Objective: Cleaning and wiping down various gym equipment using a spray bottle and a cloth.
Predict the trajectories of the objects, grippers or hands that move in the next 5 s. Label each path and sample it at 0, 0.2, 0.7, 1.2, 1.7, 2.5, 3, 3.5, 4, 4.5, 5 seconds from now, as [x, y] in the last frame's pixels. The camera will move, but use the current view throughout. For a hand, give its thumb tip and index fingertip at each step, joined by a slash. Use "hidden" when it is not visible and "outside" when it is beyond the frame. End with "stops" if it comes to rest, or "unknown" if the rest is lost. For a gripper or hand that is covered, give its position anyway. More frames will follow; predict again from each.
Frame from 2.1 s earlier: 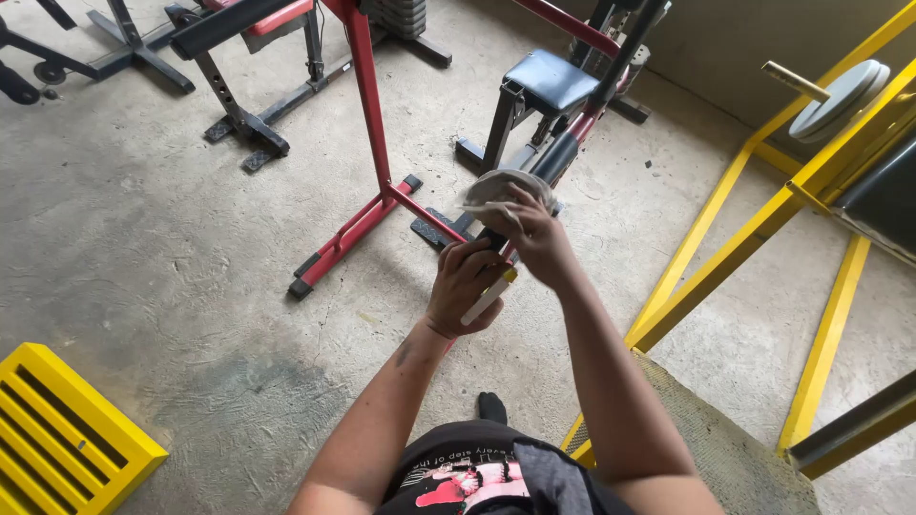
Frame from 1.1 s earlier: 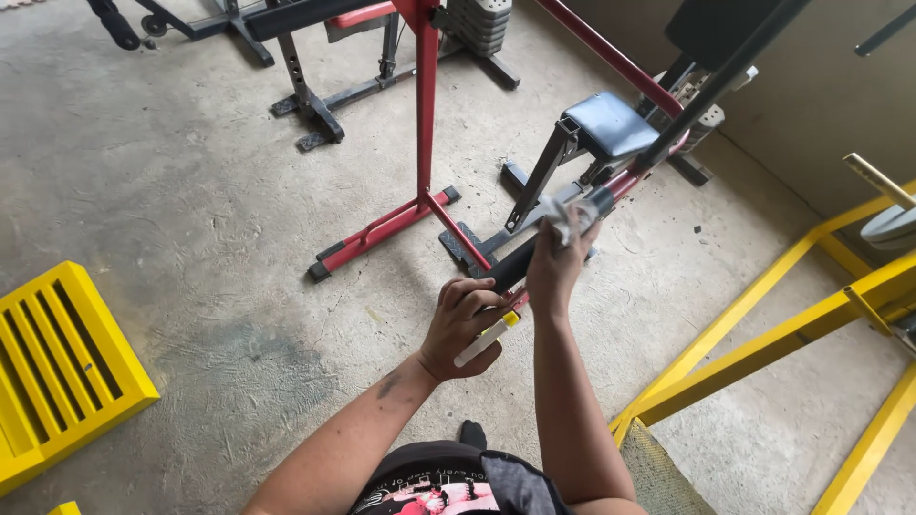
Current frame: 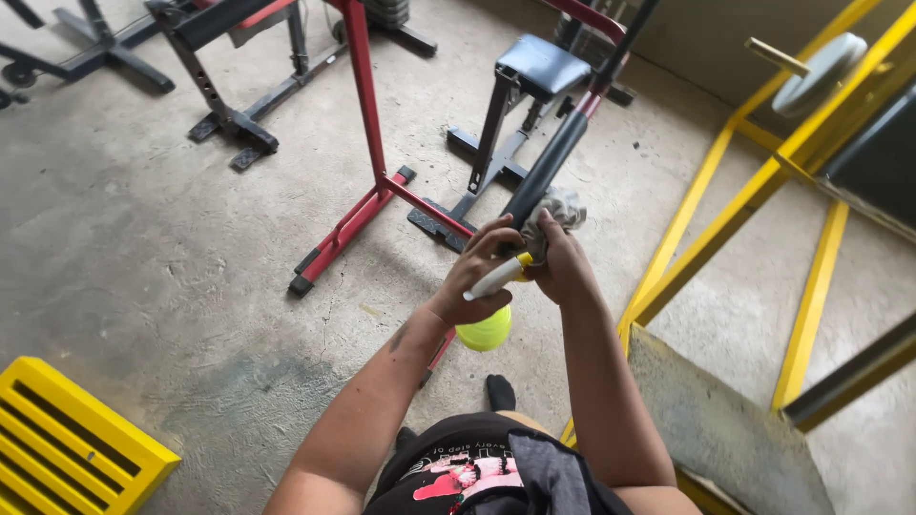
yellow-green spray bottle with white trigger head: [488, 303] [464, 299] [452, 312] [399, 311] [399, 240] [358, 254] [348, 299] [336, 345] [293, 275] [323, 260] [376, 289]
dirty grey-white cloth: [555, 217] [555, 182] [493, 196] [484, 213] [477, 219] [477, 249] [439, 289] [398, 317] [350, 286] [360, 295] [443, 339]
left hand: [504, 290]/[524, 269] [484, 284]/[505, 277] [472, 301]/[492, 288] [412, 295]/[438, 281] [412, 226]/[438, 201] [374, 256]/[402, 247] [369, 300]/[391, 288] [355, 346]/[369, 331] [310, 288]/[324, 279] [325, 276]/[350, 267] [377, 300]/[396, 288]
right hand: [552, 213]/[527, 219] [541, 192]/[529, 188] [475, 214]/[481, 192] [455, 244]/[467, 221] [452, 256]/[455, 218] [444, 251]/[504, 237] [475, 284]/[442, 266] [391, 323]/[384, 323] [338, 299]/[339, 292] [347, 306]/[353, 300] [439, 345]/[445, 338]

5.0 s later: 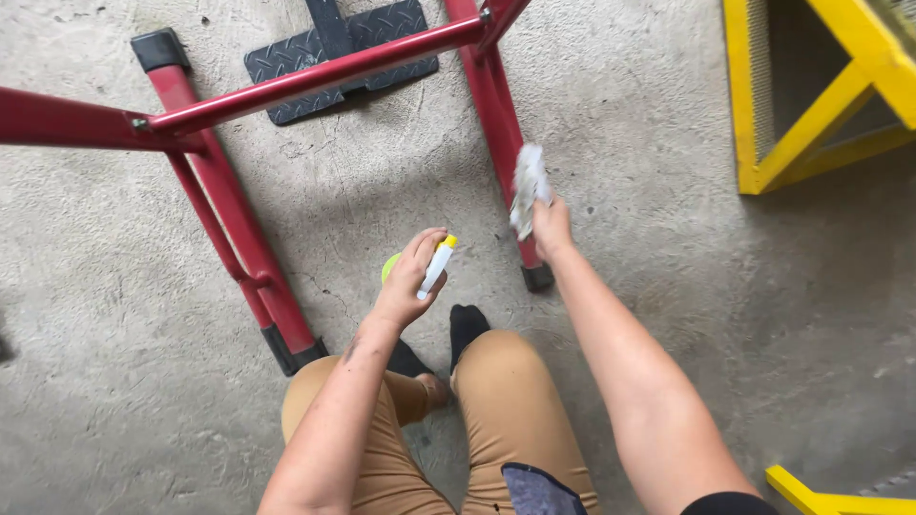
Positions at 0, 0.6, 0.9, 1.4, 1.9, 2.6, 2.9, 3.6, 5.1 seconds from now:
yellow-green spray bottle with white trigger head: [422, 269] [449, 228] [450, 228] [452, 229] [454, 231] [449, 225] [433, 225] [389, 193] [228, 266]
dirty grey-white cloth: [528, 189] [520, 157] [548, 274] [530, 207] [504, 215] [514, 230] [474, 93] [497, 12] [262, 160]
left hand: [442, 277]/[444, 234] [467, 235]/[471, 201] [469, 235]/[474, 204] [468, 236]/[476, 204] [470, 236]/[479, 207] [465, 236]/[472, 202] [449, 229]/[452, 196] [402, 193]/[382, 157] [219, 248]/[181, 238]
right hand: [535, 202]/[528, 185] [539, 205]/[517, 162] [574, 300]/[554, 279] [530, 245]/[524, 222] [512, 245]/[509, 219] [534, 260]/[524, 229] [490, 129]/[481, 102] [509, 50]/[507, 9] [292, 187]/[262, 161]

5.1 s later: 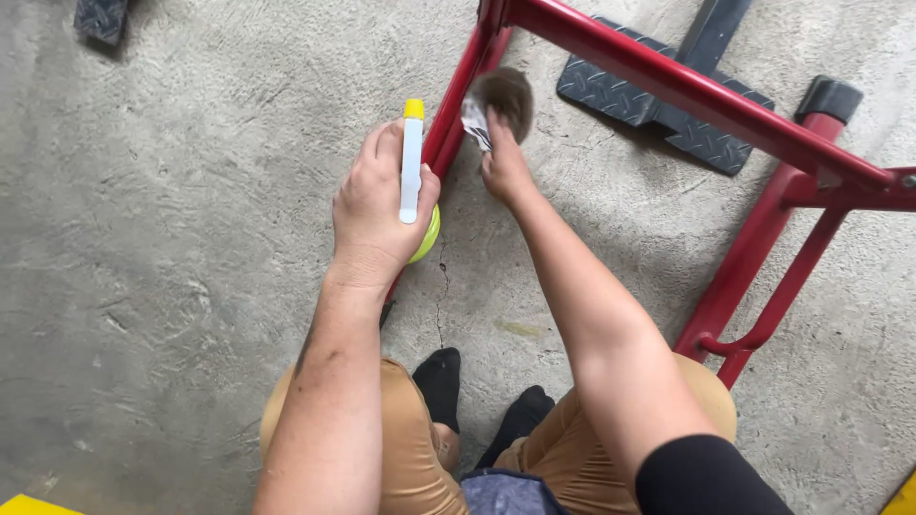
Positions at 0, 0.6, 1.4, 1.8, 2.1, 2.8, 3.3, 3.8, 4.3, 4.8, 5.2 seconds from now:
yellow-green spray bottle with white trigger head: [414, 193] [404, 174] [425, 177] [469, 198] [485, 199] [550, 354] outside hidden hidden hidden hidden
dirty grey-white cloth: [495, 107] [419, 280] [350, 242] [489, 265] [548, 169] [750, 317] outside hidden hidden hidden hidden
left hand: [427, 169]/[406, 122] [418, 168]/[391, 112] [442, 186]/[421, 125] [493, 202]/[496, 156] [508, 209]/[506, 161] [583, 369]/[594, 290] outside unknown
right hand: [492, 153]/[494, 108] [410, 309]/[390, 286] [374, 283]/[376, 269] [479, 236]/[474, 241] [563, 176]/[549, 172] [816, 328]/[802, 285] outside unknown

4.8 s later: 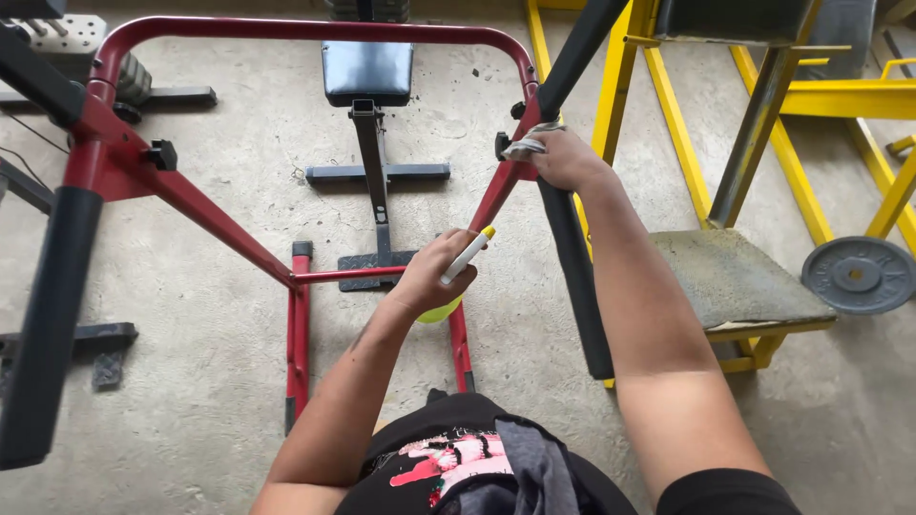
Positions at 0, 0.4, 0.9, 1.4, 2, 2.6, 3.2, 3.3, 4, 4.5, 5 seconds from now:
yellow-green spray bottle with white trigger head: [454, 278] [465, 249] [449, 231] [363, 167] [331, 126] [393, 130] [392, 128] [388, 132] [408, 147] [351, 156] [282, 236]
dirty grey-white cloth: [532, 142] [536, 146] [518, 194] [462, 86] [473, 78] [578, 109] [581, 112] [570, 111] [481, 82] [472, 90] [334, 112]
left hand: [471, 271]/[481, 242] [487, 238]/[492, 215] [476, 231]/[478, 213] [379, 163]/[390, 136] [340, 112]/[353, 90] [399, 132]/[401, 110] [402, 136]/[410, 115] [399, 138]/[405, 119] [434, 152]/[425, 134] [366, 143]/[370, 120] [287, 200]/[267, 188]
right hand: [529, 158]/[521, 149] [536, 163]/[527, 150] [521, 193]/[521, 178] [445, 104]/[448, 81] [491, 99]/[458, 69] [561, 137]/[577, 100] [570, 140]/[595, 112] [574, 125]/[587, 109] [495, 129]/[463, 49] [468, 106]/[474, 60] [326, 131]/[331, 102]

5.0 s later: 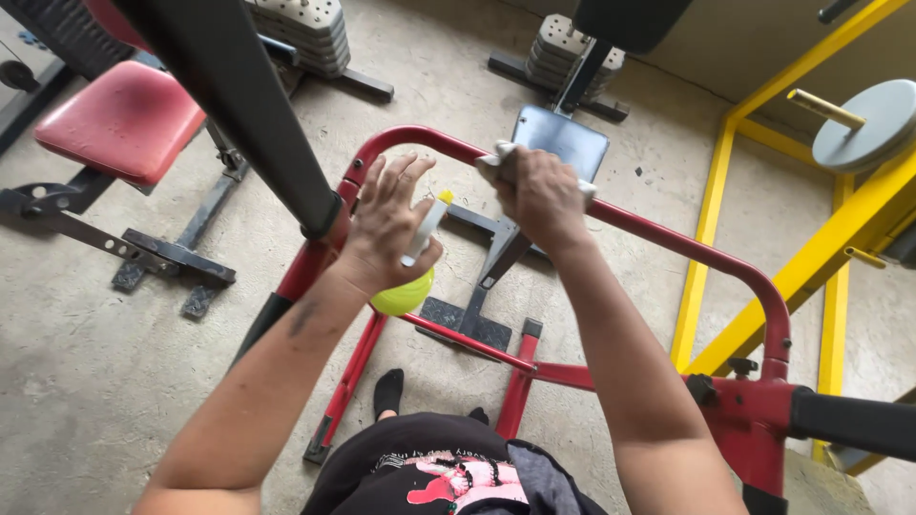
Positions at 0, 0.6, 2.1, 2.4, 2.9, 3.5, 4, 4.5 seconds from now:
yellow-green spray bottle with white trigger head: [411, 263] [397, 250] [413, 391] [357, 388] [343, 335] [364, 305] [369, 303] [368, 293]
dirty grey-white cloth: [515, 169] [401, 135] [459, 315] [437, 279] [349, 174] [421, 207] [436, 75] [430, 158]
left hand: [434, 235]/[421, 212] [417, 223]/[403, 184] [445, 372]/[448, 353] [374, 373]/[364, 333] [368, 312]/[352, 264] [384, 290]/[374, 250] [386, 284]/[379, 248] [389, 281]/[381, 241]
right hand: [498, 183]/[517, 159] [404, 156]/[415, 113] [484, 318]/[457, 311] [466, 268]/[439, 254] [331, 208]/[327, 173] [447, 195]/[427, 193] [439, 100]/[430, 76] [432, 184]/[430, 168]

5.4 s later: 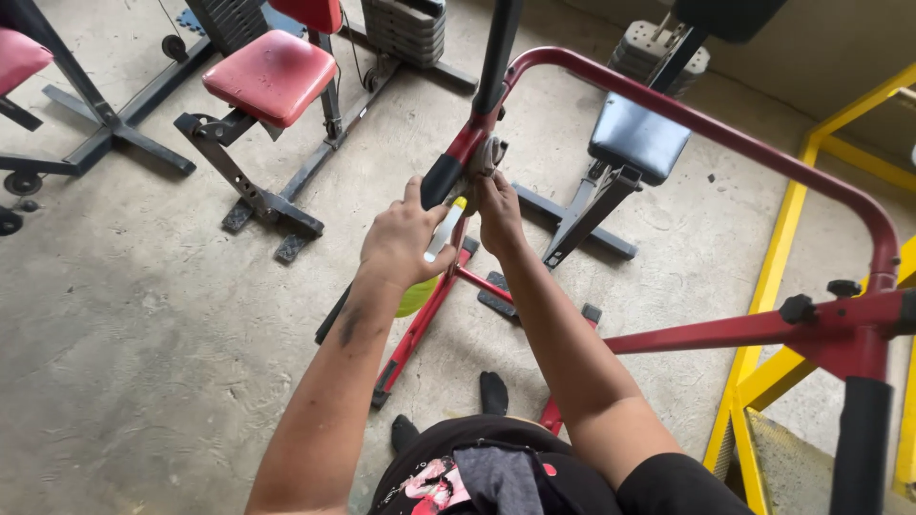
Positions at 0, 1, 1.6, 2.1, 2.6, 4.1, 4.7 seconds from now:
yellow-green spray bottle with white trigger head: [429, 263] [441, 256] [437, 258] [436, 258] [434, 256] [616, 420] [728, 505]
dirty grey-white cloth: [484, 162] [498, 104] outside [505, 78] [472, 81] [762, 398] [838, 491]
left hand: [448, 250]/[441, 211] [455, 246]/[447, 215] [452, 249]/[446, 207] [446, 249]/[444, 217] [448, 248]/[442, 209] [637, 418]/[669, 398] [747, 514]/[795, 499]
right hand: [485, 172]/[475, 169] [486, 138]/[480, 106] outside [494, 116]/[516, 66] [452, 116]/[447, 110] [785, 421]/[791, 392] outside/[847, 503]

